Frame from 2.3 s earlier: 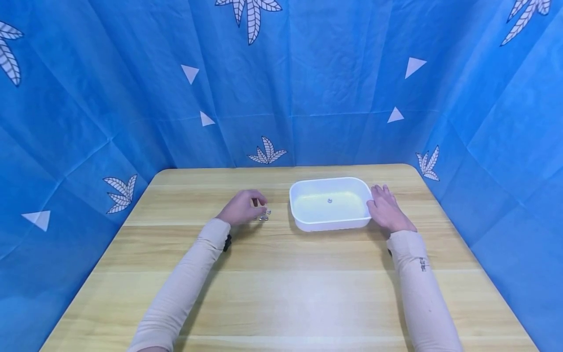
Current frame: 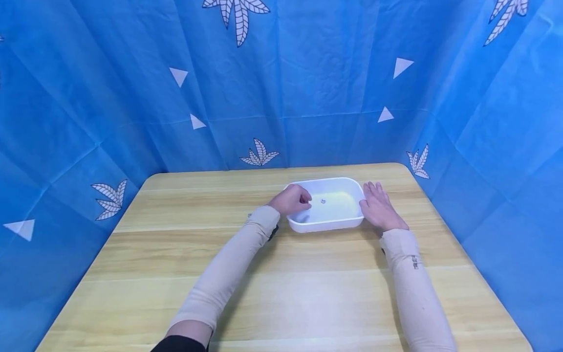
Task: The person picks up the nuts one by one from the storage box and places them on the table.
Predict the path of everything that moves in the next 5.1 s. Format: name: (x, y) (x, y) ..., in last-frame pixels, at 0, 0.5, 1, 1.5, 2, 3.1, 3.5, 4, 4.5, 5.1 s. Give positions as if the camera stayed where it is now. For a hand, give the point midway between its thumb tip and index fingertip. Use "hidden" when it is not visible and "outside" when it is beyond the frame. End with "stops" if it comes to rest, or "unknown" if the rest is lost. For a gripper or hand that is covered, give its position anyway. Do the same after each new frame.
small silver hex nut: (323, 201) (323, 201) (323, 201) (323, 200) hidden hidden hidden hidden (310, 206) (304, 204)
left hand: (308, 205) (314, 203) (318, 206) (317, 208) (317, 211) (316, 217) (317, 215) (313, 212) (307, 210) (301, 204)

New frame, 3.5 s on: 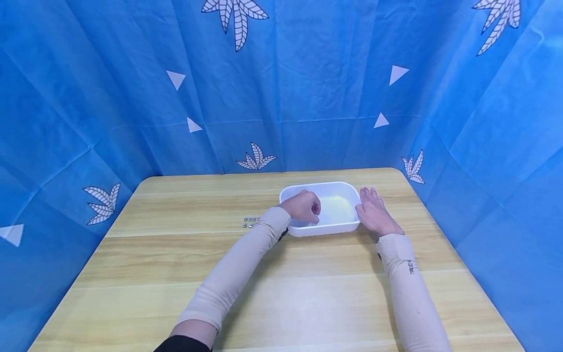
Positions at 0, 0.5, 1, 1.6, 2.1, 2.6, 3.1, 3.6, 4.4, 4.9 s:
small silver hex nut: hidden hidden (308, 210) (302, 208) (293, 205) (275, 204) (266, 211) (263, 218) (260, 222) (258, 225)
left hand: (314, 219) (310, 216) (305, 214) (299, 209) (291, 206) (274, 204) (263, 211) (260, 220) (259, 227) (256, 220)

